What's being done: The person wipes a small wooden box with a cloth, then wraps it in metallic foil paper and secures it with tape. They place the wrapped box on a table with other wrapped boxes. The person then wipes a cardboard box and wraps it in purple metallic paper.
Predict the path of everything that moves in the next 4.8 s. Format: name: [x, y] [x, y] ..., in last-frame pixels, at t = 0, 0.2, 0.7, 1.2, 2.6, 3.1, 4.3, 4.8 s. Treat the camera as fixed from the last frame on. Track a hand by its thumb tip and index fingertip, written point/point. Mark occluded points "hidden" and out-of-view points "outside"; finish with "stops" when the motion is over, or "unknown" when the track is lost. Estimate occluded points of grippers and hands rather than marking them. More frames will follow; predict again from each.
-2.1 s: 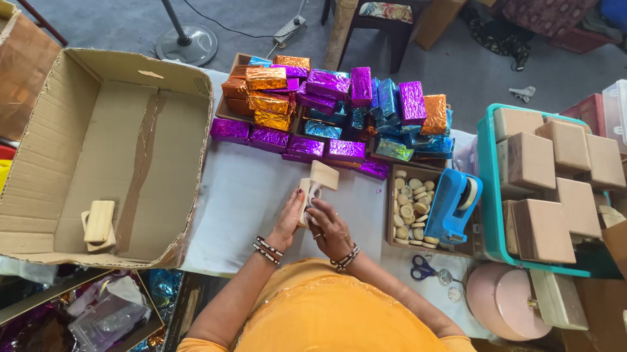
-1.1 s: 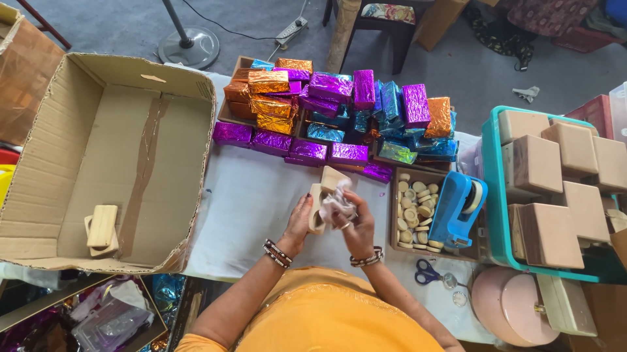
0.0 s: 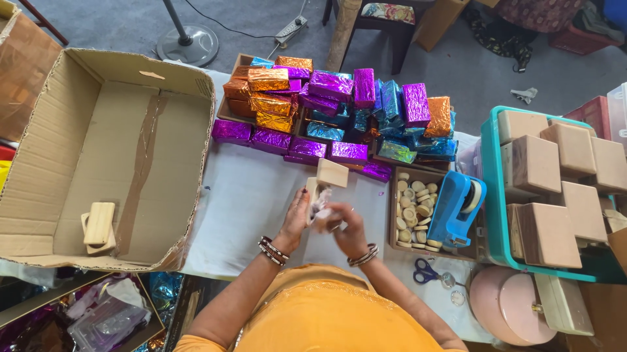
small wooden box with swivel lid: [315, 196] [318, 195] [317, 201] [320, 200] [323, 212] [324, 203] [323, 210] [324, 202]
pale pink cloth: [322, 205] [318, 223] [334, 202] [331, 203] [323, 198] [337, 203] [320, 197] [340, 205]
left hand: [306, 192]/[316, 188] [311, 195]/[316, 187] [306, 193]/[317, 188] [317, 202]/[316, 192] stops
right hand: [334, 225]/[328, 209] [329, 228]/[322, 216] [340, 209]/[341, 197] [331, 212]/[330, 207] [335, 209]/[333, 206] [337, 209]/[338, 201] [335, 207]/[334, 205] [344, 203]/[338, 193]

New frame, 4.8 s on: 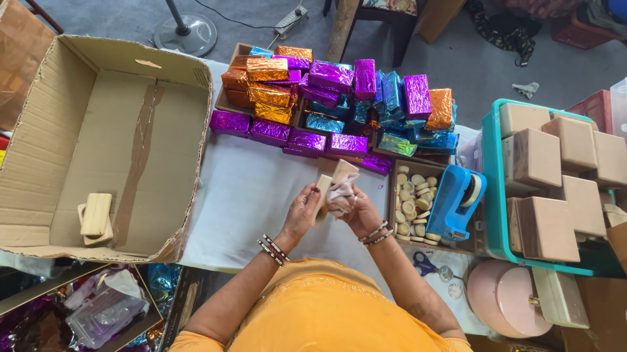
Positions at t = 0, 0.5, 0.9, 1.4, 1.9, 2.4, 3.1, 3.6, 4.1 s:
small wooden box with swivel lid: [323, 195] [323, 188] [320, 202] [309, 196] [307, 200] [307, 201] [322, 211] [327, 215] [320, 211]
pale pink cloth: [340, 198] [331, 211] [350, 191] [370, 201] [379, 212] [363, 209] stops
small round wooden disc: hidden hidden hidden hidden hidden hidden [359, 200] [335, 205] [324, 203]
left hand: [317, 191]/[324, 185] [316, 191]/[317, 181] [311, 194]/[320, 189] [300, 188]/[309, 186] [293, 191]/[303, 189] [293, 192]/[303, 192] [311, 201]/[321, 200] [319, 204]/[329, 203] [307, 201]/[318, 201]
right hand: [344, 196]/[338, 186] [323, 219]/[322, 210] [334, 206]/[338, 195] [345, 217]/[346, 209] [361, 220]/[365, 213] [397, 203]/[403, 200] [371, 202]/[369, 195] [338, 208]/[340, 204] [404, 205]/[404, 200]

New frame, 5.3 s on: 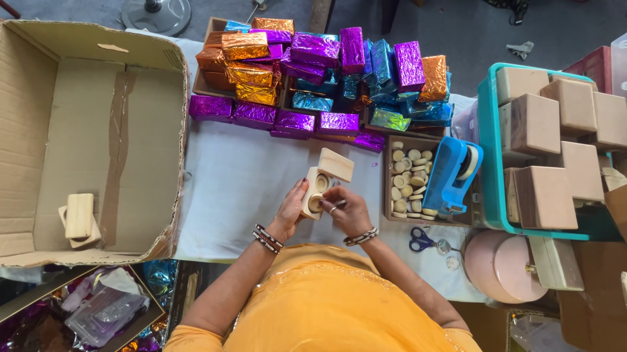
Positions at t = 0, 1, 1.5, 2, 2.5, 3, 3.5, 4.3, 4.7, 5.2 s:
small wooden box with swivel lid: [317, 191] [314, 192] [315, 188] [306, 195] [298, 194] [305, 202] [307, 188] stops
left hand: [305, 180]/[317, 180] [302, 181]/[315, 180] [310, 177]/[316, 171] [302, 204]/[305, 183] [290, 208]/[285, 189] [296, 203]/[294, 191] [298, 202]/[299, 177] [273, 219]/[265, 193] stops
right hand: [322, 202]/[325, 197] [346, 178]/[346, 170] [320, 199]/[322, 203] [334, 217]/[336, 198] [356, 209]/[353, 192] [319, 208]/[320, 190] [323, 198]/[321, 177] [350, 199]/[355, 188] stops

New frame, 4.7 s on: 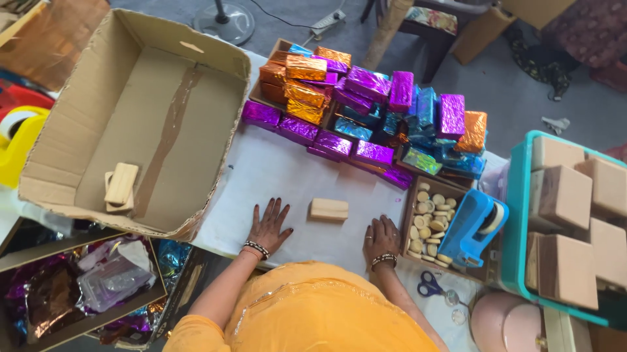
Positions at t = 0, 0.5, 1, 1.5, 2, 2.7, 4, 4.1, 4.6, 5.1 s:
copper and silver foil sheet: [52, 298] [52, 298] [52, 298] [52, 298] [61, 278] [67, 241] [300, 236] [309, 234] [322, 225] [279, 186]
left hand: [290, 230]/[287, 204] [292, 232]/[287, 208] [288, 242]/[288, 221] [164, 254]/[165, 251] [66, 286]/[68, 286] [122, 242]/[116, 241] [301, 208]/[299, 205] [298, 207]/[297, 204] [292, 202]/[290, 202] [257, 168]/[256, 166]
right hand: [369, 229]/[374, 220] [369, 232]/[374, 224] [372, 225]/[378, 219] [355, 234]/[363, 221] [356, 231]/[362, 220] [351, 227]/[357, 221] [319, 240]/[315, 222] [332, 230]/[330, 218] [363, 208]/[363, 205] [326, 235]/[328, 204]

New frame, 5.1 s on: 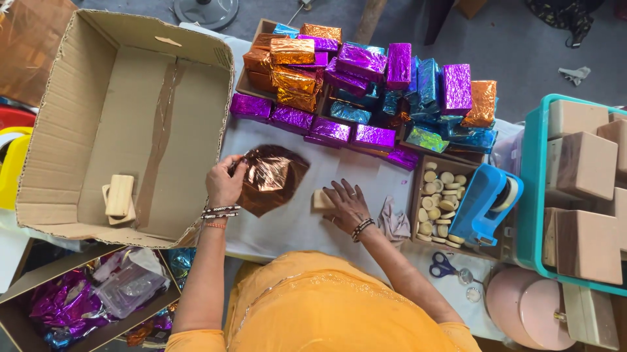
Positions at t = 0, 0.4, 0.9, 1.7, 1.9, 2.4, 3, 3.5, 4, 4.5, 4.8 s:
small wooden box with swivel lid: [326, 200] [366, 194] stops
copper and silver foil sheet: [268, 178] [277, 168] [316, 191] [314, 197] [314, 196] [312, 195] [310, 196] [306, 194] [303, 190] stops
left hand: [246, 161]/[244, 158] [254, 160]/[253, 153] [326, 228]/[321, 229] [298, 214]/[295, 188] [312, 228]/[318, 196] [312, 235]/[319, 201] [306, 235]/[315, 202] [307, 234]/[315, 201] [305, 231]/[309, 197] [297, 221]/[304, 197] [294, 229]/[303, 208]
right hand: [326, 218]/[325, 187] [365, 205]/[373, 185] [331, 220]/[325, 206] [323, 235]/[326, 208] [324, 235]/[326, 208] [333, 208]/[331, 192] [332, 196]/[327, 178] [365, 209]/[375, 189] [309, 231]/[314, 214] stops

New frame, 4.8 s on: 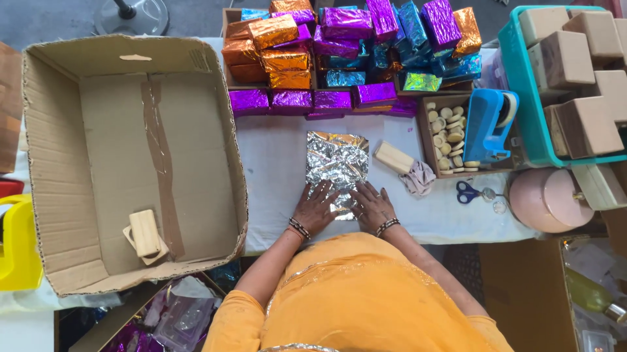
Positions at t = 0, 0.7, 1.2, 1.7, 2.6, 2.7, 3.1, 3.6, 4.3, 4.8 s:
small wooden box with swivel lid: [394, 157] [390, 157] [389, 153] [386, 154] [342, 190] [341, 189] [330, 194] [330, 200] [332, 196] [329, 188]
left hand: [336, 212]/[337, 190] [336, 213]/[339, 189] [337, 212]/[338, 189] [337, 213]/[339, 188] [318, 210]/[312, 185] [318, 211]/[310, 183] [318, 210]/[307, 179] [321, 211]/[314, 188] [322, 206]/[308, 179] [318, 211]/[314, 193]
right hand: [354, 209]/[352, 191] [390, 169]/[401, 148] [380, 159]/[396, 146] [380, 166]/[397, 144] [347, 205]/[347, 178] [349, 204]/[345, 178] [339, 208]/[332, 181] [335, 199]/[336, 194] [339, 185]/[340, 183] [331, 194]/[333, 175]

